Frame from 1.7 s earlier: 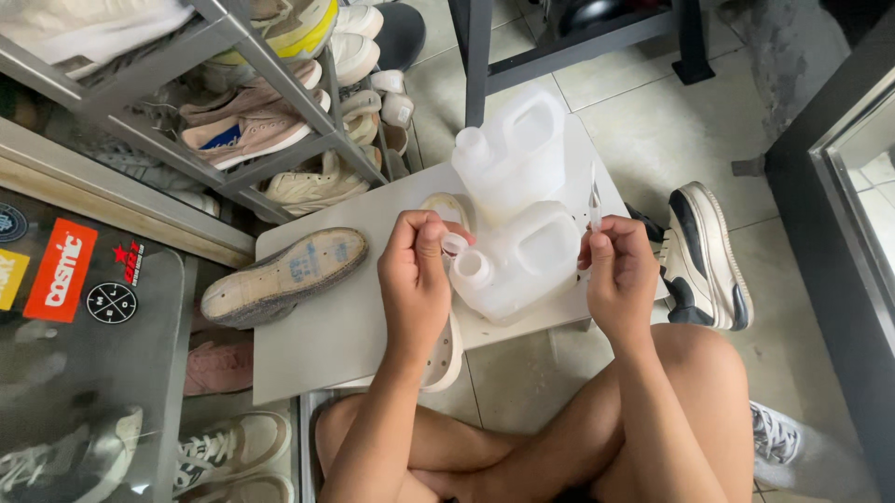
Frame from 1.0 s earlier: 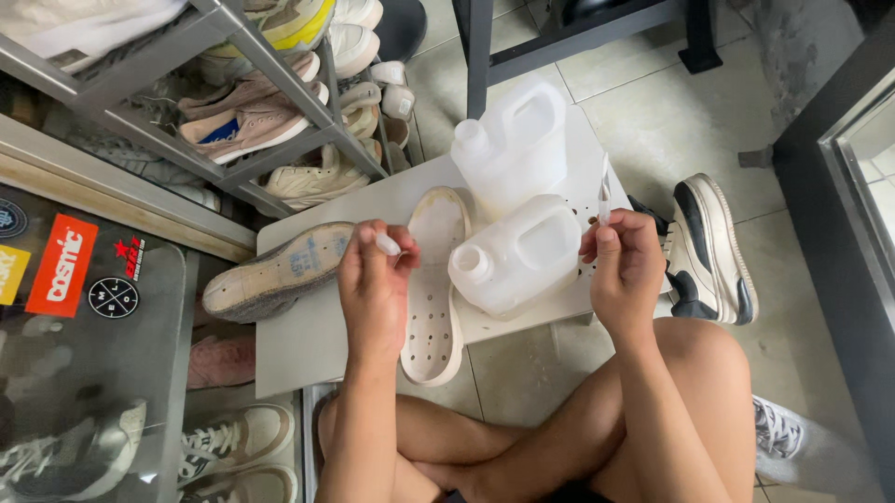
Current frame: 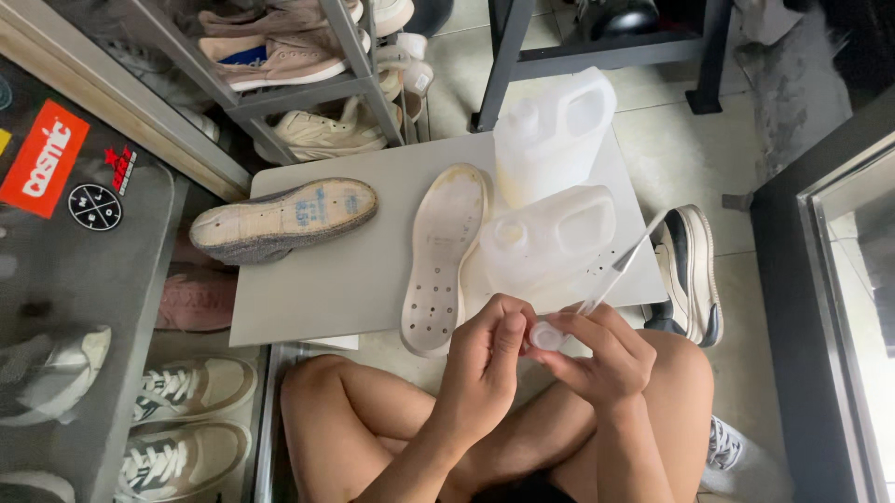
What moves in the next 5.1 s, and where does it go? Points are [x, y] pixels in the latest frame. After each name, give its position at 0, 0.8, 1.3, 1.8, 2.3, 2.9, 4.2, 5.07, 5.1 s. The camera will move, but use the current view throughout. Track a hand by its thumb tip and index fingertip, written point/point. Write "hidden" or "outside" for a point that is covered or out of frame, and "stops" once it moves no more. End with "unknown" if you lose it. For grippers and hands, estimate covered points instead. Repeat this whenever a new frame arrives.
clear-handled brush: [622, 263] [622, 172] [624, 170] [630, 176] [623, 177] [618, 173] [618, 184] [628, 177] [629, 182]
left hand: [519, 320]/[531, 348] [520, 228]/[508, 228] [494, 218]/[488, 230] [512, 331]/[508, 342] [515, 316]/[504, 334] [546, 358]/[543, 376] [551, 240]/[534, 238] [596, 353]/[585, 355] [591, 351]/[581, 354]
right hand: [536, 357]/[561, 327] [608, 218]/[612, 204] [607, 224]/[613, 201] [615, 222]/[613, 200] [621, 227]/[615, 208] [620, 228]/[612, 219] [626, 207]/[627, 237] [644, 206]/[633, 223] [644, 206]/[634, 223]

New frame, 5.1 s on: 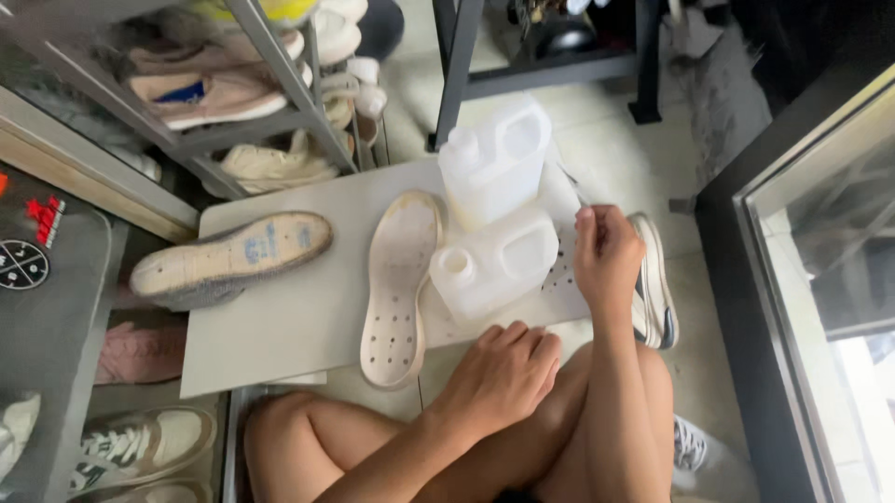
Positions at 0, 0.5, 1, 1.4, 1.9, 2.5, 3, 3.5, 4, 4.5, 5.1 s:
clear-handled brush: [576, 191] [579, 188] [586, 191] [594, 193] [606, 197] hidden hidden [567, 266] [507, 146] [443, 120] [378, 111]
white perforated shoe sole: [400, 289] [400, 289] [400, 289] [400, 289] [400, 289] [400, 289] [383, 281] [373, 265] [384, 271] [373, 272] [359, 275]
translucent plastic jug with yellow sticker: [495, 265] [495, 265] [495, 265] [495, 265] [495, 265] [495, 265] [495, 265] [495, 265] [472, 263] [431, 260] [414, 264]
left hand: [550, 361]/[541, 365] [489, 378]/[519, 369] outside/[270, 479] outside outside [286, 304]/[310, 285] [335, 288]/[355, 305] [311, 273]/[369, 253] [315, 280]/[375, 272] [304, 274]/[363, 286] [296, 275]/[354, 291]
right hand: [591, 215]/[584, 230] [589, 220]/[583, 223] [578, 232]/[589, 245] [571, 226]/[585, 244] [601, 265]/[588, 248] [357, 381]/[386, 321] [347, 371]/[380, 330] [439, 339]/[467, 294] [452, 218]/[474, 153] [410, 208]/[396, 147] [398, 210]/[336, 151]

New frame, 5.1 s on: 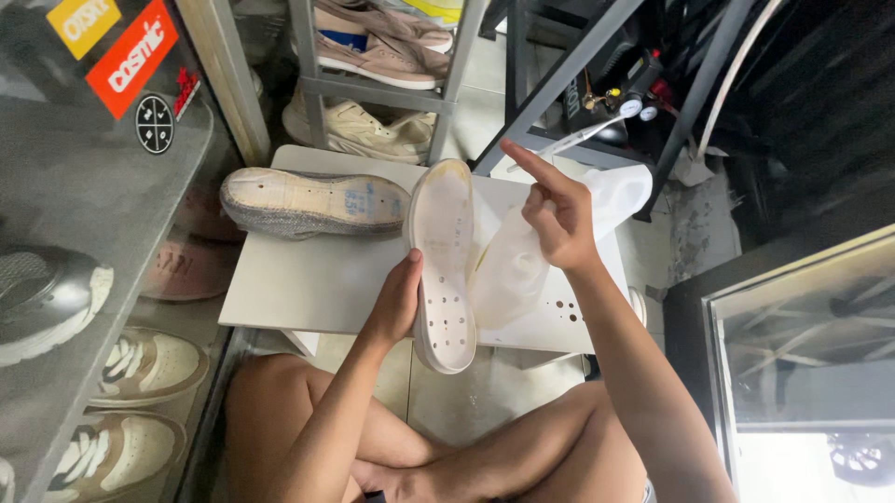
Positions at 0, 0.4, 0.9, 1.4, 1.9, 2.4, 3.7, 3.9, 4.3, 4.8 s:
clear-handled brush: [571, 141] [689, 114] [690, 94] [639, 134] [551, 117] [542, 94] [627, 154] [615, 176] [613, 185] [568, 207]
translucent plastic jug with yellow sticker: [512, 271] [521, 266] [521, 266] [521, 266] [507, 250] [512, 220] [522, 226] stops
translucent plastic jug with yellowish liquid: [610, 198] [591, 205] [592, 191] [601, 177] stops
right hand: [538, 221]/[517, 157] [624, 150]/[628, 122] [626, 137]/[624, 113] [587, 185]/[560, 193] [523, 196]/[498, 182] [537, 160]/[511, 139] [686, 159]/[665, 151] [685, 158]/[663, 164] [658, 149]/[645, 167] [577, 187]/[578, 188]

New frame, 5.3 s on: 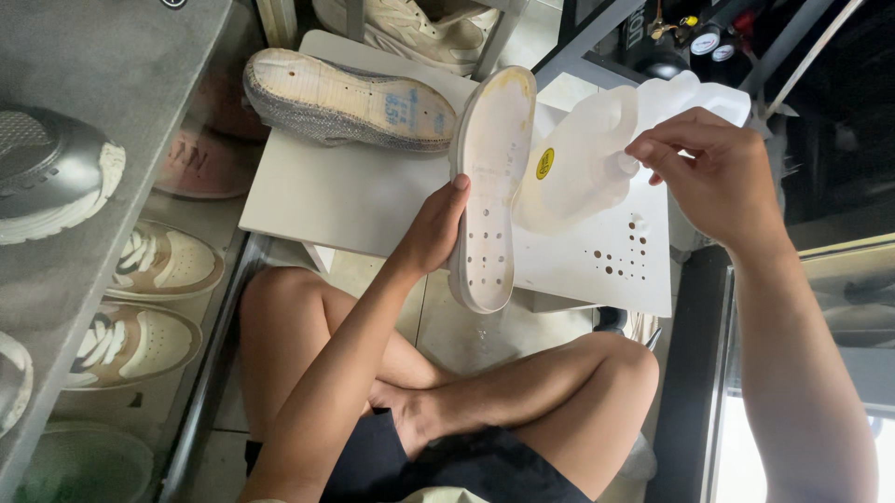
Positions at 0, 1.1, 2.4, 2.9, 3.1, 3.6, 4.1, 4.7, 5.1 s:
clear-handled brush: [632, 158] [679, 144] [652, 151] [651, 173] [649, 182] [579, 243] [560, 238] [566, 223] [538, 272]
white perforated shoe sole: [491, 190] [489, 190] [486, 189] [490, 185] [491, 191] [501, 206] stops
left hand: [465, 182]/[500, 204] [464, 182]/[497, 207] [456, 168]/[497, 192] [454, 177]/[495, 204] [458, 182]/[491, 208] [472, 194]/[490, 223] [475, 194]/[494, 223] [472, 197]/[498, 217] [474, 194]/[498, 215]
right hand: [638, 153]/[637, 155] [716, 125]/[709, 121] [682, 155]/[666, 166] [673, 170]/[657, 193] [673, 182]/[657, 206] [611, 242]/[608, 242] [579, 237]/[584, 233] [583, 233]/[589, 230] [572, 280]/[568, 292]

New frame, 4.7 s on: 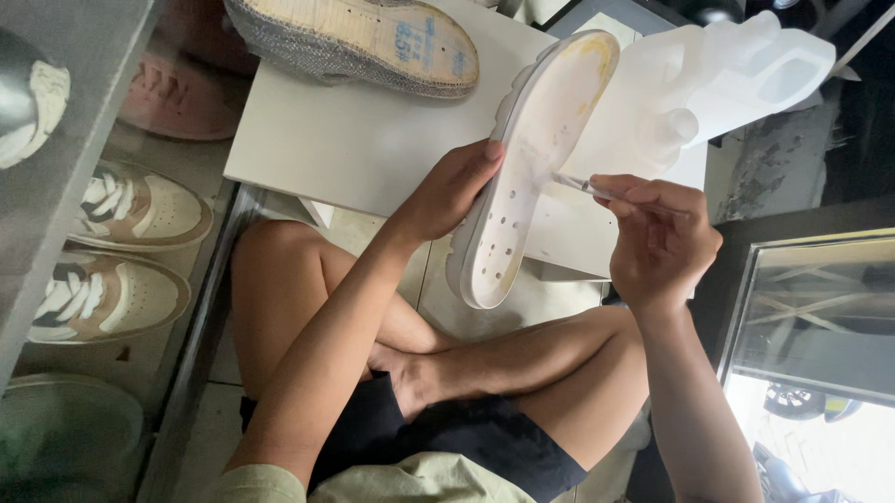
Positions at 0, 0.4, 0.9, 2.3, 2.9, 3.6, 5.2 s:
clear-handled brush: [601, 193] [561, 247] [566, 255] [603, 224] [567, 250] [785, 123] [699, 125]
left hand: [491, 154]/[518, 179] [494, 151]/[519, 176] [494, 151]/[517, 180] [496, 154]/[509, 179] [506, 164]/[522, 170] [504, 162]/[474, 192] [509, 159]/[475, 191]
right hand: [620, 206]/[628, 203] [599, 258]/[594, 272] [592, 256]/[595, 255] [625, 226]/[635, 228] [571, 254]/[574, 258] [857, 149]/[834, 130] [711, 102]/[703, 114]

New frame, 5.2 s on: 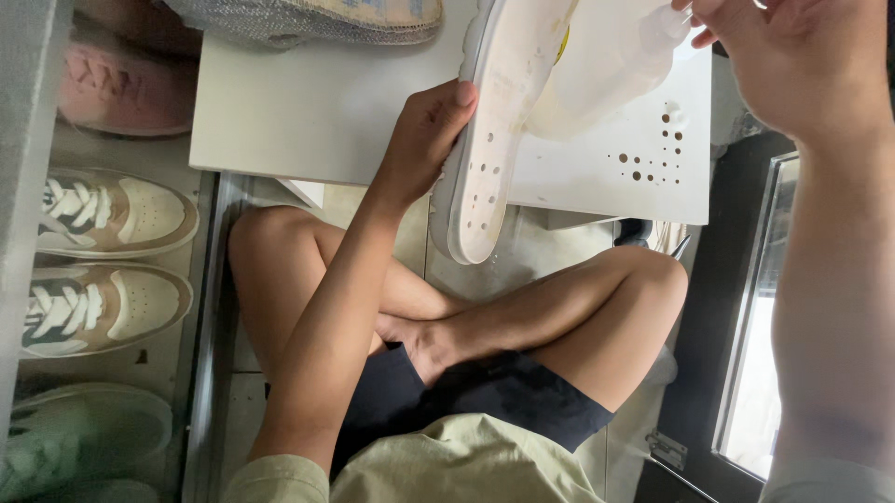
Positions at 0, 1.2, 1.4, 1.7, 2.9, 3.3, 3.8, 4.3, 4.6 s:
clear-handled brush: [688, 17] outside outside outside [690, 55] [599, 172] [540, 203] [548, 196] [551, 196]
left hand: [475, 93]/[448, 137] [475, 95]/[446, 138] [475, 97]/[445, 138] [474, 96]/[447, 140] [473, 98]/[447, 141] [469, 95]/[447, 136] [454, 90]/[448, 142] stops
right hand: outside/[692, 2] outside/[748, 8] outside outside [725, 38]/[707, 72] [637, 151]/[626, 164] [552, 202]/[556, 198] [559, 200]/[568, 192] [562, 200]/[577, 193]

